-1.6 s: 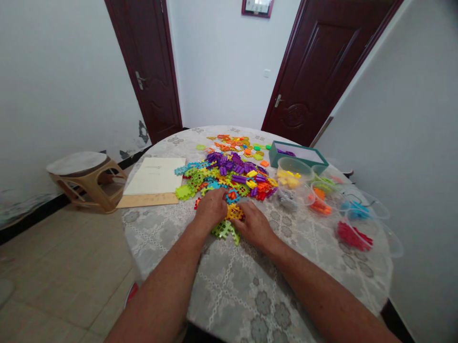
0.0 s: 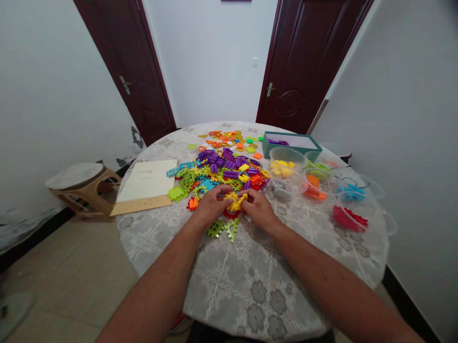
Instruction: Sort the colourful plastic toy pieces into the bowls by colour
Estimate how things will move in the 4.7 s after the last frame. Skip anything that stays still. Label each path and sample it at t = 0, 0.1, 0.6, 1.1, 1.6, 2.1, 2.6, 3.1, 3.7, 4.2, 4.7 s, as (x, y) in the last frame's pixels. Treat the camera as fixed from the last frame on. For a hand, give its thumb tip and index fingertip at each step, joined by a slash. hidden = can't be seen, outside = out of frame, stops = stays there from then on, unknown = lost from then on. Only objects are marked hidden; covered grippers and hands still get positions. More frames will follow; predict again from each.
yellow lattice pieces: (235, 200) (236, 201) (237, 202) (233, 197) (265, 170) (285, 163) (283, 168) hidden hidden hidden hidden
lime green square and triangle pieces: (224, 228) (224, 228) (224, 228) (224, 228) (224, 228) (224, 228) (224, 228) (224, 228) (227, 230) (250, 198) (246, 202)
left hand: (232, 200)/(233, 192) (233, 202)/(234, 194) (239, 205)/(239, 200) (235, 197)/(233, 187) (226, 186)/(222, 187) (221, 185)/(219, 188) (218, 186)/(218, 187) (214, 221)/(218, 207) (220, 236)/(219, 221) (247, 204)/(244, 196) (245, 202)/(244, 199)
right hand: (242, 202)/(238, 198) (243, 201)/(238, 197) (243, 202)/(236, 193) (235, 198)/(233, 193) (270, 173)/(267, 165) (297, 157)/(291, 153) (295, 156)/(290, 154) (242, 226)/(235, 220) (243, 237)/(241, 230) (252, 212)/(250, 193) (251, 211)/(246, 198)

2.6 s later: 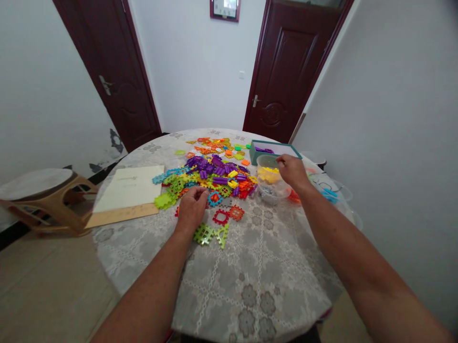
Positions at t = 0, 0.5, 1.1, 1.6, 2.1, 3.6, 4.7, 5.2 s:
lime green square and triangle pieces: (212, 235) (212, 235) (219, 236) (239, 203) (235, 207) (242, 206) (305, 169) (305, 169)
left hand: (209, 192)/(208, 194) (205, 227)/(208, 213) (211, 243)/(210, 228) (237, 209)/(233, 201) (235, 207)/(233, 204) (234, 203)/(232, 202) (215, 209)/(213, 211) (218, 223)/(221, 215)
right hand: (280, 163)/(275, 161) (232, 232)/(225, 226) (233, 242)/(231, 236) (242, 216)/(239, 199) (241, 216)/(236, 204) (246, 210)/(245, 206) (309, 162)/(305, 158) (236, 214)/(236, 210)

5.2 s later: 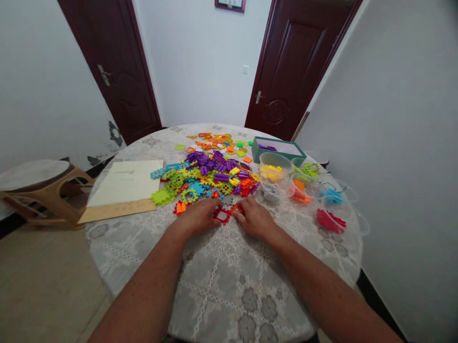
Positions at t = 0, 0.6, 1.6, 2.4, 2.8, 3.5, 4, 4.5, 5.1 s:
red square frame piece: (222, 215) (222, 200) (232, 203) (227, 203) (230, 207) (236, 205) (338, 196) (335, 212) hidden
orange-red square lattice piece: (235, 209) (242, 214) (244, 203) (240, 201) (235, 204) (239, 204) (338, 196) (337, 211) hidden
clump of mixed-colour toy pieces: (170, 189) (170, 189) (170, 189) (170, 189) (170, 189) (170, 189) (170, 189) (170, 189) (176, 180)
left hand: (218, 222)/(222, 214) (222, 203)/(220, 211) (231, 200)/(228, 204) (234, 202)/(230, 198) (236, 204)/(237, 200) (242, 206)/(238, 204) (233, 195)/(227, 197) (222, 191)/(218, 193) (179, 178)/(176, 169)
right hand: (237, 213)/(237, 209) (245, 210)/(245, 207) (253, 209)/(249, 207) (249, 208)/(244, 200) (246, 206)/(243, 202) (243, 205)/(244, 197) (342, 198)/(339, 190) (354, 197)/(346, 192) (239, 228)/(232, 226)

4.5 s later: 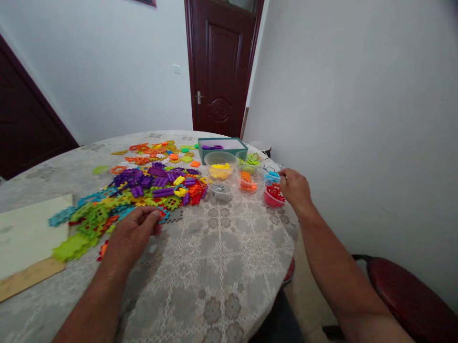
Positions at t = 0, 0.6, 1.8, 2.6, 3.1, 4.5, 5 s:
clump of mixed-colour toy pieces: (87, 232) (94, 219) (150, 240) (170, 241) stops
blue square frame piece: hidden (158, 217) hidden (187, 215) (196, 208) (157, 213) (150, 220)
left hand: (160, 213)/(159, 215) (90, 218)/(83, 207) (152, 226)/(141, 224) (169, 225)/(168, 224) (164, 221)/(167, 218) (155, 215)/(152, 211) (141, 224)/(143, 214)
right hand: (283, 177)/(278, 175) (189, 246)/(181, 247) (188, 231)/(177, 225) (191, 225)/(183, 220) (200, 216)/(194, 212) (196, 225)/(194, 227) (197, 213)/(198, 223)

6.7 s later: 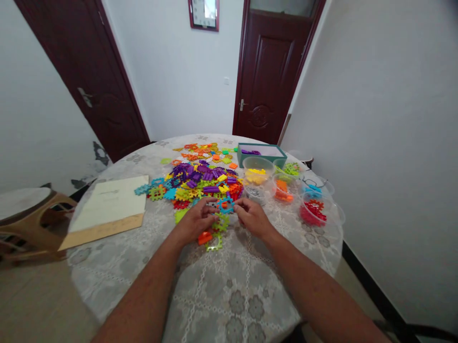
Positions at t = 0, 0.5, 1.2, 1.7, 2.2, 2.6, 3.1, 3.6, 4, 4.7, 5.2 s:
blue square frame piece: (225, 205) (312, 181) hidden hidden hidden hidden hidden hidden hidden hidden hidden
lime green square lattice piece: (222, 222) (211, 205) (225, 216) (282, 168) hidden hidden hidden hidden hidden hidden hidden
bunch of lime green lattice pieces: (215, 242) (215, 242) (215, 242) (215, 242) (215, 242) (215, 242) (215, 242) (215, 242) (215, 247) (222, 239) (223, 236)
left hand: (221, 218)/(219, 203) (211, 204)/(207, 201) (221, 217)/(219, 210) (199, 198)/(198, 201) (195, 198)/(194, 201) (192, 200)/(192, 202) (194, 203)/(196, 204) (206, 219)/(211, 211) (201, 212)/(206, 207) (197, 221)/(197, 212) (203, 225)/(198, 216)
right hand: (235, 207)/(234, 210) (323, 180)/(322, 180) (234, 216)/(230, 208) (286, 168)/(285, 168) unknown

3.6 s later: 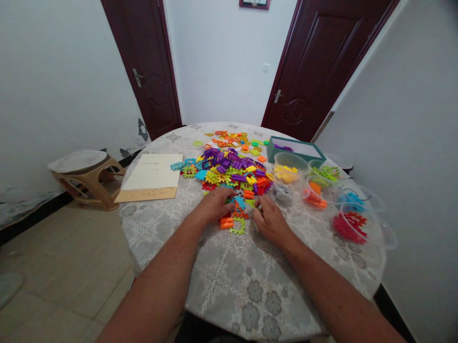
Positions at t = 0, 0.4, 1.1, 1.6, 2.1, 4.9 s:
bunch of lime green lattice pieces: (238, 226) (237, 231) (245, 226) (245, 224) (248, 215) (324, 172)
left hand: (232, 204)/(237, 197) (227, 197)/(232, 192) (222, 203)/(223, 195) (227, 208)/(223, 199) (228, 198)/(228, 196) (207, 176)/(208, 176)
right hand: (256, 211)/(254, 210) (243, 240)/(237, 230) (252, 234)/(248, 229) (249, 232)/(251, 226) (251, 220)/(252, 214) (323, 164)/(323, 159)

